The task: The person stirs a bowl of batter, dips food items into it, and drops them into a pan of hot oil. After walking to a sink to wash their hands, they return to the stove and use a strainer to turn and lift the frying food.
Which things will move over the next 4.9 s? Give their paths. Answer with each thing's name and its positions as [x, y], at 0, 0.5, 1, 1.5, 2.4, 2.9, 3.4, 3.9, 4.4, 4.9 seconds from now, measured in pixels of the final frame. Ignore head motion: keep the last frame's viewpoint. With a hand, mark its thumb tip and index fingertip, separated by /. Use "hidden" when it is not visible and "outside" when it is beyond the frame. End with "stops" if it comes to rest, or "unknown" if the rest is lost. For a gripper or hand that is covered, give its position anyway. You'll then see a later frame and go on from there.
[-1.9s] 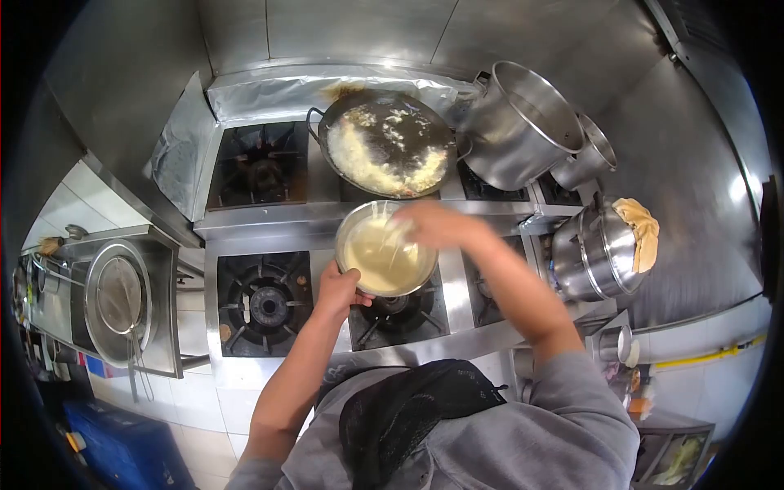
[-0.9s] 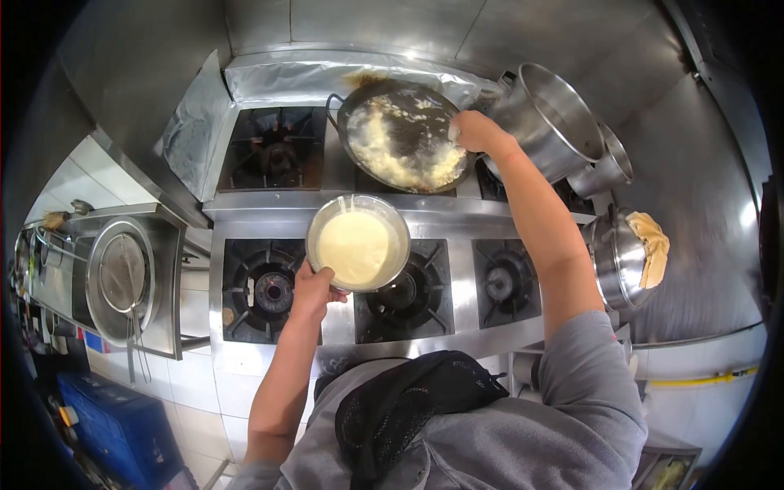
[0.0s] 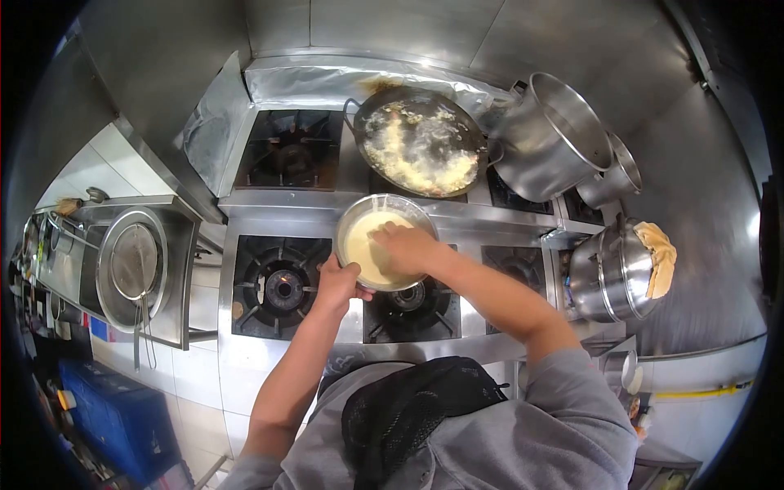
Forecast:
steel bowl of batter: [385, 243] [388, 238] [356, 240] [355, 240] [377, 221] [353, 221] [334, 229] [319, 257] [301, 298] [310, 334]
left hand: [359, 267]/[357, 250] [360, 263]/[361, 249] [333, 266]/[331, 249] [331, 267]/[329, 250] [350, 247]/[347, 229] [329, 247]/[328, 230] [311, 257]/[308, 242] [299, 284]/[297, 268] [284, 326]/[281, 305] [298, 367]/[294, 348]
right hand: [389, 264]/[378, 240] [445, 173]/[434, 165] [420, 133]/[408, 129] [432, 137]/[421, 133] [407, 191]/[394, 178] [405, 95]/[397, 88] [402, 94]/[393, 91] [410, 37]/[412, 27] [422, 126]/[419, 113] [353, 281]/[340, 270]

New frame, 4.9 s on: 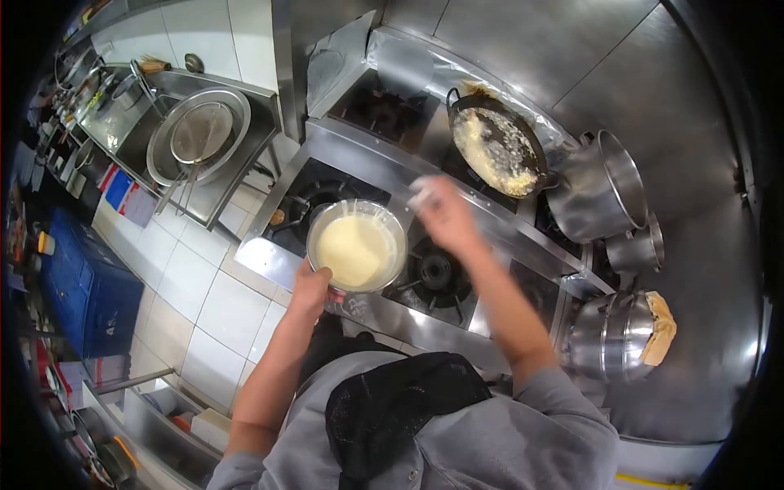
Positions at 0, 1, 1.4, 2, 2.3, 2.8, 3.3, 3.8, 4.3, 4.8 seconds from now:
steel bowl of batter: [356, 246] [345, 296] [246, 342] [236, 471] [264, 481] [259, 475] hidden hidden hidden hidden
left hand: [330, 272]/[332, 255] [316, 318]/[320, 306] [248, 372]/[245, 362] [250, 471]/[249, 469] [269, 482]/[267, 480] outside/[264, 480] [205, 421]/[211, 421] [98, 275]/[103, 277] [125, 98]/[134, 101] [163, 93]/[172, 95]
right hand: [425, 206]/[420, 191] [431, 276]/[427, 256] [299, 273]/[294, 253] [178, 347]/[178, 333] [171, 358]/[173, 348] [128, 336]/[133, 330] [84, 186]/[84, 189] [134, 96]/[134, 98] [143, 84]/[144, 89] [142, 84]/[147, 88]

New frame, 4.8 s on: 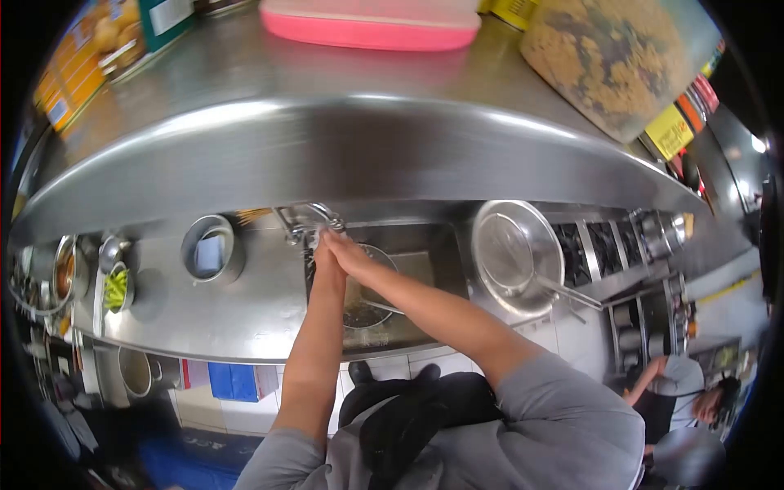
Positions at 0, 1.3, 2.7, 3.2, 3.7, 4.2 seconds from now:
large long-handled mesh strainer: [507, 254] [507, 254] [589, 230] [636, 269] [651, 199] [614, 157]
left hand: [319, 228]/[333, 225] [309, 241]/[318, 243] [421, 354]/[416, 363] [496, 387]/[491, 383] [518, 370]/[514, 372] [553, 389]/[547, 387]
right hand: [328, 231]/[324, 234] [382, 259]/[385, 252] [630, 331]/[628, 329] [650, 317]/[647, 316] [665, 242]/[663, 235] [636, 193]/[634, 190]

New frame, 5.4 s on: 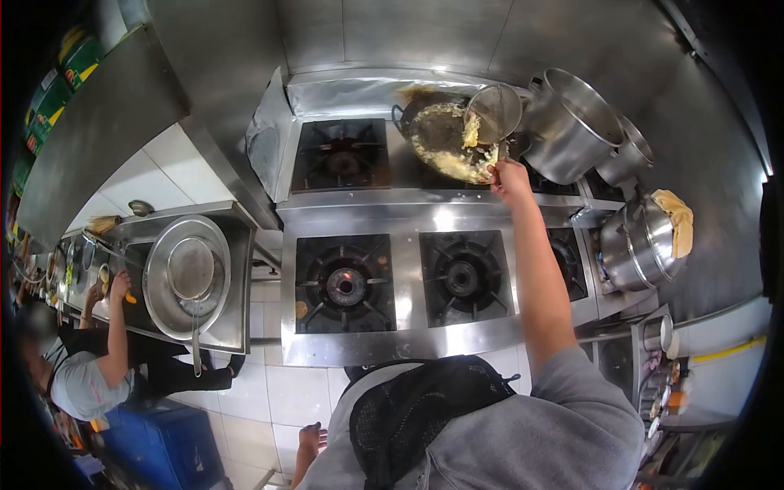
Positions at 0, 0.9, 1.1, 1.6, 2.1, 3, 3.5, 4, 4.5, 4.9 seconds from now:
large long-handled mesh strainer: [494, 115] [478, 108] [485, 119] [472, 132] [482, 107] [471, 119] [477, 134] [477, 136] [482, 125] [492, 130]
left hand: [322, 424]/[324, 425] [318, 416]/[319, 417] [315, 413]/[316, 414] [319, 420]/[320, 420] [321, 412]/[323, 414] [312, 407]/[314, 409] [319, 409]/[321, 412] [318, 402]/[321, 406] [319, 404]/[322, 407] [316, 399]/[318, 402]
right hand: [496, 163]/[492, 163] [492, 177]/[491, 167] [493, 180]/[489, 173] [488, 173]/[484, 173] [494, 173]/[497, 161] [498, 204]/[501, 189] [512, 225]/[514, 207] [513, 225]/[514, 208] [516, 215]/[519, 199] [535, 218]/[533, 204]

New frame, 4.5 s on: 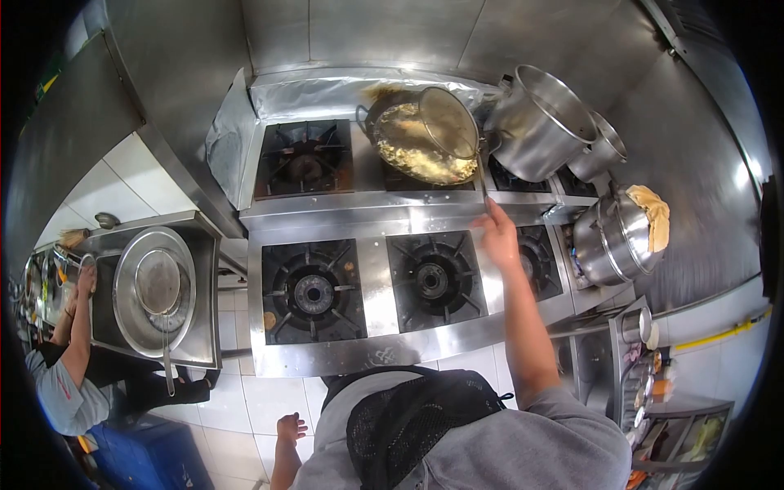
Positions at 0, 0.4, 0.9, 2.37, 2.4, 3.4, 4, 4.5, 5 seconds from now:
large long-handled mesh strainer: [450, 124] [460, 129] [447, 139] [437, 120] [439, 119] [485, 129] [478, 123] [465, 147] [476, 126]
right hand: [486, 217]/[488, 200] [506, 219]/[504, 205] [501, 214]/[495, 204] [477, 213]/[478, 197] [478, 213]/[480, 196] [490, 202]/[495, 191] [484, 200]/[489, 189] [480, 204]/[478, 197] [481, 191]/[483, 183]

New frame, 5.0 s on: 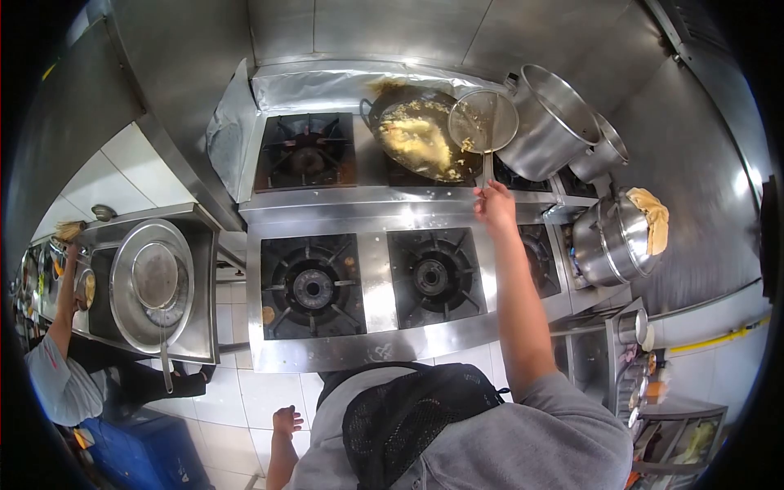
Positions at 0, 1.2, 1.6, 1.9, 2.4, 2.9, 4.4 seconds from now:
large long-handled mesh strainer: [483, 124] [472, 116] [471, 115] [477, 103] [455, 96] [454, 110] [463, 96]
right hand: [486, 189]/[488, 181] [480, 193]/[483, 182] [483, 197]/[487, 185] [493, 180]/[495, 168] [506, 144]/[503, 135] [505, 156]/[501, 151] [499, 163]/[498, 154]

